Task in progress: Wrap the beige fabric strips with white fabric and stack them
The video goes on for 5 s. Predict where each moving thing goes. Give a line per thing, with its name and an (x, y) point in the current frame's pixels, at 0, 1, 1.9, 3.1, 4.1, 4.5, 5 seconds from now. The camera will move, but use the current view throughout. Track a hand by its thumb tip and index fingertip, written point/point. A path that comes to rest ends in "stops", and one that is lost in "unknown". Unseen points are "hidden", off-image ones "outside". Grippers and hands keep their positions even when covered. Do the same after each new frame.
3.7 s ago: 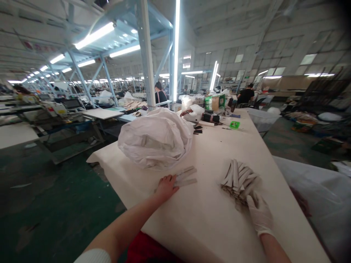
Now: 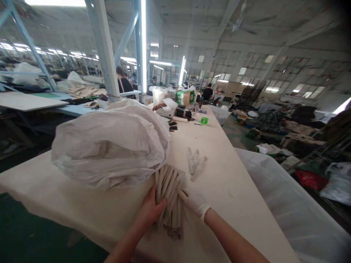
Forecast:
small bunch of white-wrapped beige strips: (195, 164) (212, 181) (220, 188) stops
small white fabric piece: hidden hidden hidden (177, 240) (261, 243) (234, 222) (231, 226)
right hand: (179, 191)/(180, 195) (218, 201)/(209, 192) (187, 221)/(180, 205) (177, 247)/(176, 257) (273, 234)/(271, 253) (233, 217)/(232, 221) (235, 215)/(232, 224)

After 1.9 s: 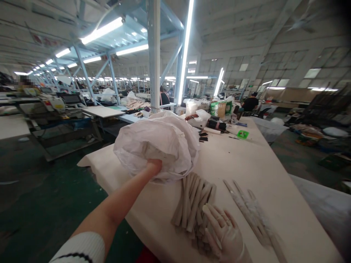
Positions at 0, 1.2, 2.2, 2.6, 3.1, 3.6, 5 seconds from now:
beige fabric strip: hidden hidden hidden hidden (239, 240) (246, 247) (271, 251)
beige fabric strip: hidden hidden hidden hidden (228, 222) (236, 230) (244, 242)
small white fabric piece: hidden (198, 238) outside (272, 256) (267, 258) (256, 257) (265, 260)
left hand: (165, 165)/(162, 165) (193, 238)/(197, 239) (190, 195)/(191, 186) (200, 201)/(200, 206) (224, 240)/(220, 244) (226, 247)/(221, 250) (244, 259)/outside
right hand: (210, 229)/(204, 210) (197, 243)/(195, 253) outside (270, 248)/(269, 254) (274, 247)/(269, 258) (251, 248)/(251, 262) (274, 249)/(253, 238)

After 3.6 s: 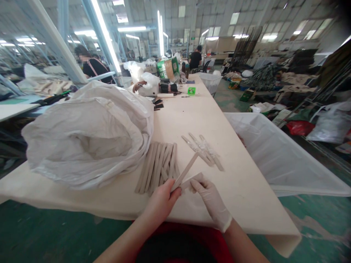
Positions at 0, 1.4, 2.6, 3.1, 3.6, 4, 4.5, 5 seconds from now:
beige fabric strip: (190, 182) (206, 173) hidden hidden hidden hidden hidden hidden
beige fabric strip: (184, 174) (191, 178) (181, 156) (168, 174) (150, 196) (154, 182) (158, 186) (187, 183)
small white fabric piece: (196, 184) (203, 181) hidden hidden hidden hidden hidden hidden
thin white fabric strip: hidden hidden hidden hidden (123, 178) (146, 182) (178, 179) (176, 175)
left hand: (178, 191)/(176, 194) (192, 189)/(190, 194) (180, 167)/(184, 163) (110, 157)/(114, 155) (135, 204)/(141, 198) (154, 192)/(157, 199) (166, 188)/(165, 192) (183, 191)/(183, 189)
right hand: (192, 181)/(195, 189) (207, 171)/(196, 171) unknown

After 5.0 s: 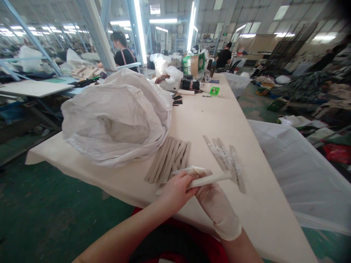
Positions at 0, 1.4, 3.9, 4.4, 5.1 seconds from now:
thin white fabric strip: (193, 172) (209, 173) hidden hidden hidden
left hand: (197, 189)/(196, 187) (190, 194)/(190, 203) (136, 136)/(137, 137) (138, 141)/(135, 141) (127, 135)/(127, 138)
right hand: (206, 172)/(201, 171) (214, 166)/(213, 169) (208, 172)/(210, 157) (187, 178)/(186, 164) (182, 186)/(177, 173)

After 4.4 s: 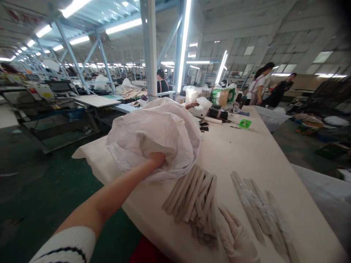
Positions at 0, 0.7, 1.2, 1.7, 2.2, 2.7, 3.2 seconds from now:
bunch of white fabric strips: hidden (164, 151) (175, 170) (225, 233) outside outside (261, 260)
left hand: (167, 161)/(164, 160) (163, 155)/(162, 158) (171, 164)/(179, 162) (219, 205)/(228, 210) (245, 224)/(244, 222) (243, 227)/(238, 227) (256, 223)/(250, 226)
right hand: (221, 226)/(220, 207) (216, 237)/(210, 215) (229, 229)/(223, 209) (219, 228)/(213, 220) outside outside (283, 249)/(272, 248)

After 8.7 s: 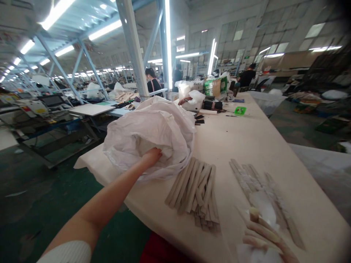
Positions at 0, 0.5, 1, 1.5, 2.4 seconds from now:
bunch of white fabric strips: (262, 226) (257, 246) outside outside outside
folded wad of white fabric: hidden (161, 146) (214, 209) (256, 250) outside
left hand: (163, 154)/(161, 155) (163, 152)/(163, 153) (208, 209)/(218, 206) (248, 258)/outside outside
right hand: (259, 228)/(255, 216) (255, 226)/(249, 216) (230, 222)/(223, 221) (263, 238)/(248, 231) outside

